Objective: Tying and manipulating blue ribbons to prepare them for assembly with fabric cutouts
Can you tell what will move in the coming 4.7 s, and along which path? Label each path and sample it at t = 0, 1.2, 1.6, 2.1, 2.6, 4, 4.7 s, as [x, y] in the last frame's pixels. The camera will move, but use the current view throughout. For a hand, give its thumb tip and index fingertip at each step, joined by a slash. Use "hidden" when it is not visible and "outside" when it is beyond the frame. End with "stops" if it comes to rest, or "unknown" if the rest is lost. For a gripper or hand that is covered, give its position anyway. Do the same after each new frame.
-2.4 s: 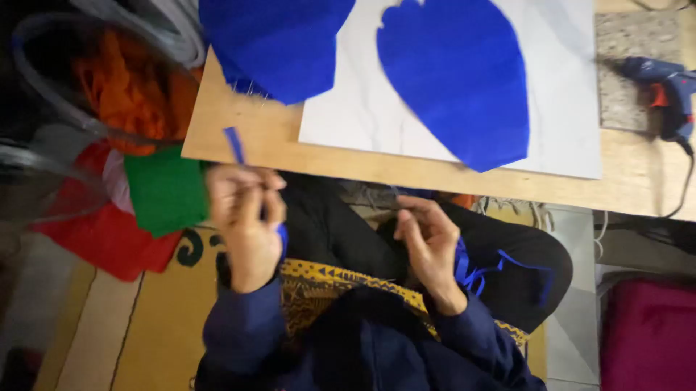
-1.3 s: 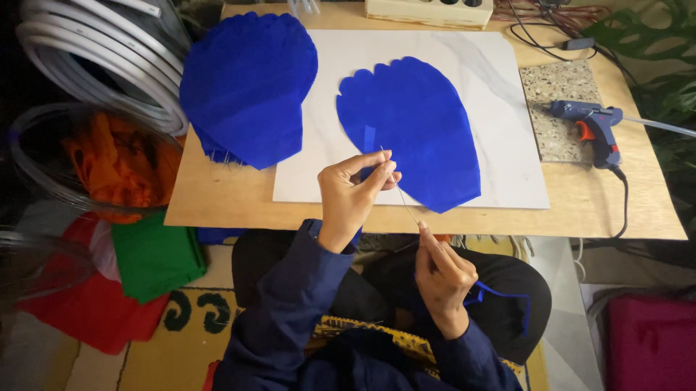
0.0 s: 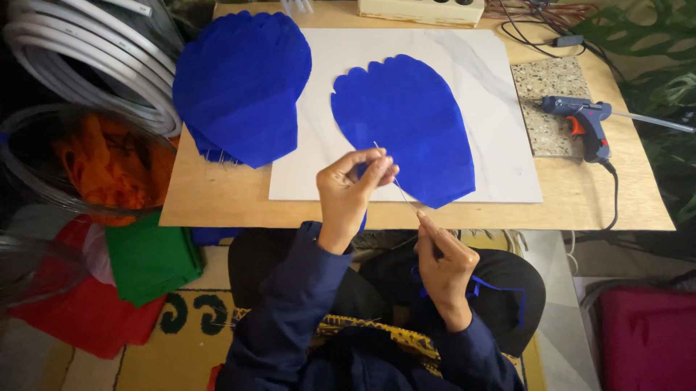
thin metal wire: [405, 197] [497, 186] [466, 179] [429, 171] [425, 172] [417, 191] [414, 188]
blue ribbon strip: [363, 212] [381, 222] [387, 226] [412, 201] [407, 203] [378, 200] [371, 191]
left hand: [387, 161]/[385, 152] [408, 219]/[400, 217] [410, 204]/[411, 190] [441, 200]/[433, 176] [438, 200]/[432, 187] [405, 151]/[404, 141] [391, 134]/[386, 129]
right hand: [424, 227]/[417, 214] [482, 195]/[469, 177] [493, 220]/[475, 209] [444, 233]/[436, 216] [442, 234]/[431, 220] [433, 243]/[425, 230] [434, 243]/[425, 223]

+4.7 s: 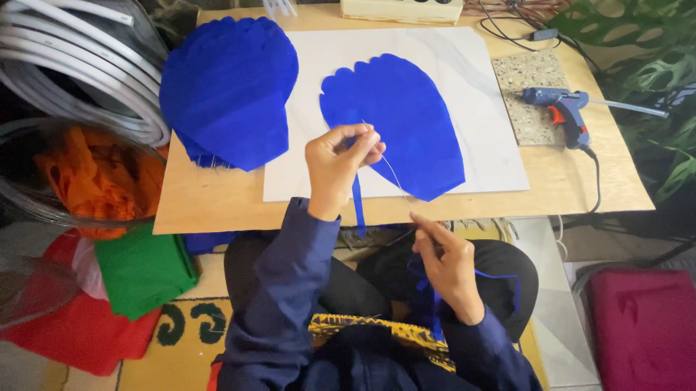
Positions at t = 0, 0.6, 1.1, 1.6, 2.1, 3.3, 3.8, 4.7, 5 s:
thin metal wire: [398, 185] [389, 165] [390, 158] [395, 170] [394, 179] [391, 178] [394, 162] [362, 144] [375, 151]
blue ribbon strip: [357, 190] [358, 189] [339, 178] [359, 196] [350, 187] [348, 184] [375, 220] [359, 202] [367, 207]
left hand: [372, 133]/[368, 129] [371, 136]/[367, 132] [334, 122]/[333, 120] [368, 144]/[366, 140] [360, 142]/[359, 133] [362, 142]/[363, 134] [408, 194]/[406, 184] [379, 165]/[376, 159] [392, 173]/[388, 168]
right hand: [421, 236]/[411, 218] [435, 224]/[439, 215] [497, 220]/[496, 210] [430, 206]/[428, 201] [427, 222]/[419, 211] [425, 222]/[418, 208] [424, 215]/[420, 206] [461, 205]/[452, 193] [418, 209]/[419, 202]

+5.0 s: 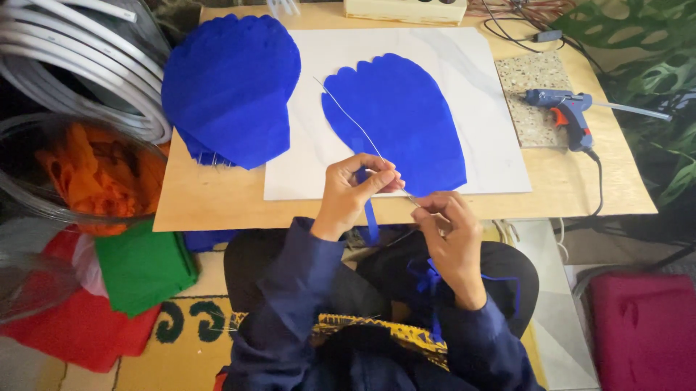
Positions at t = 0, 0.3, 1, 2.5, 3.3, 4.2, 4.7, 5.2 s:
thin metal wire: [376, 150] [377, 149] [378, 148] [379, 163] hidden [419, 122] stops
blue ribbon strip: [368, 206] [375, 209] [379, 213] [340, 176] [357, 197] [379, 201] stops
left hand: [393, 173]/[389, 167] [393, 171]/[391, 169] [395, 173]/[393, 173] [344, 119]/[342, 118] [386, 140]/[373, 103] [393, 148]/[365, 125] stops
right hand: [418, 208]/[419, 201] [421, 208]/[420, 203] [422, 210]/[421, 204] [416, 218]/[415, 212] [507, 211]/[510, 194] [439, 140]/[434, 132] [442, 138]/[437, 129] [440, 136]/[435, 126]

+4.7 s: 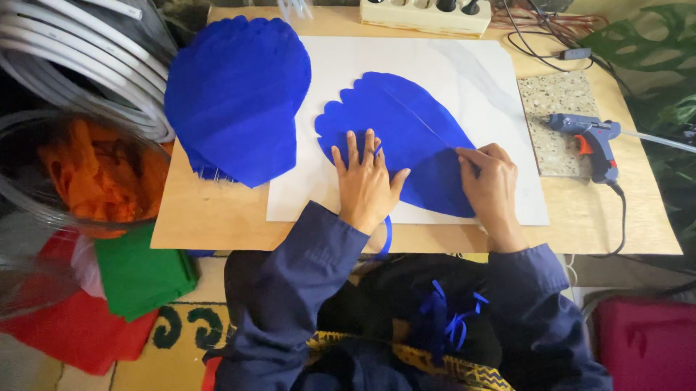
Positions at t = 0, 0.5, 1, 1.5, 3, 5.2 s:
thin metal wire: [439, 139] [438, 137] [452, 152] stops
blue ribbon strip: [387, 222] [388, 220] [400, 188] [296, 172] stops
blue fabric petal cutout: [402, 143] [402, 143] [402, 143] [402, 143] [416, 151] [419, 149]
blue ribbon strip: [481, 299] [481, 299] [481, 299] [481, 299] [481, 299] [521, 315]
left hand: [407, 169]/[378, 141] [407, 167]/[378, 140] [408, 201]/[435, 156] [242, 101]/[238, 57] [434, 185]/[418, 138] unknown
right hand: [461, 162]/[455, 152] [459, 160]/[454, 148] [400, 279]/[387, 233] [362, 251]/[356, 205] [588, 165]/[613, 160] [523, 315]/[526, 336]

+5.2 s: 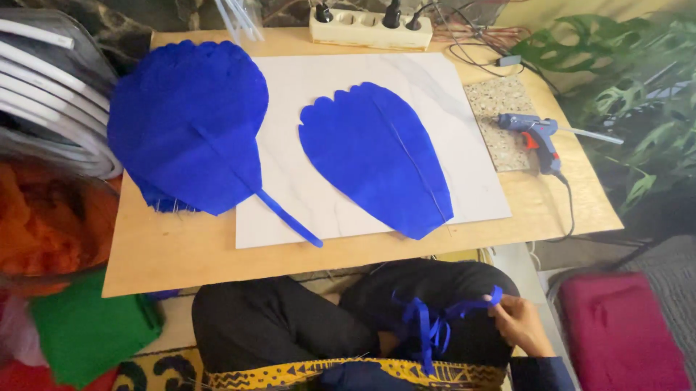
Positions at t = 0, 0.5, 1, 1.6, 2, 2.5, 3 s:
hot glue gun: [537, 134] [537, 134] [537, 134] [552, 142] [541, 161] [532, 160] [534, 125]
blue ribbon strip: [487, 301] [480, 291] stops
right hand: [490, 300]/[494, 319] [492, 312]/[487, 323] [574, 180]/[581, 171] [542, 175]/[561, 175] [533, 196]/[557, 187] [525, 192]/[549, 184] [531, 148]/[551, 148]

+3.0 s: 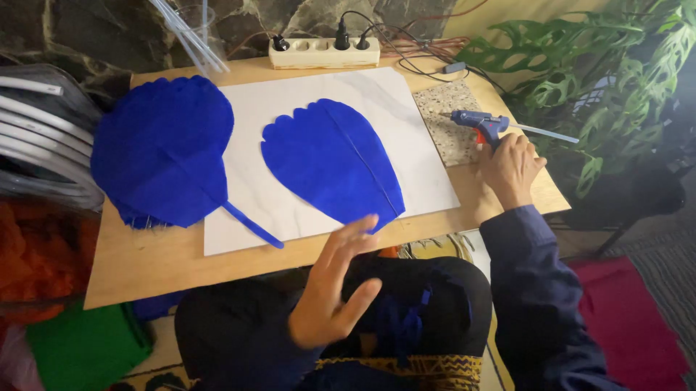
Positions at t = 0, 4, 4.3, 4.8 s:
hot glue gun: [486, 127] [472, 161] stops
left hand: [380, 279]/[378, 237] outside outside [391, 351]/[375, 341]
right hand: [487, 148]/[505, 146] [477, 274]/[472, 265] [499, 302]/[494, 294] [458, 298]/[467, 289]

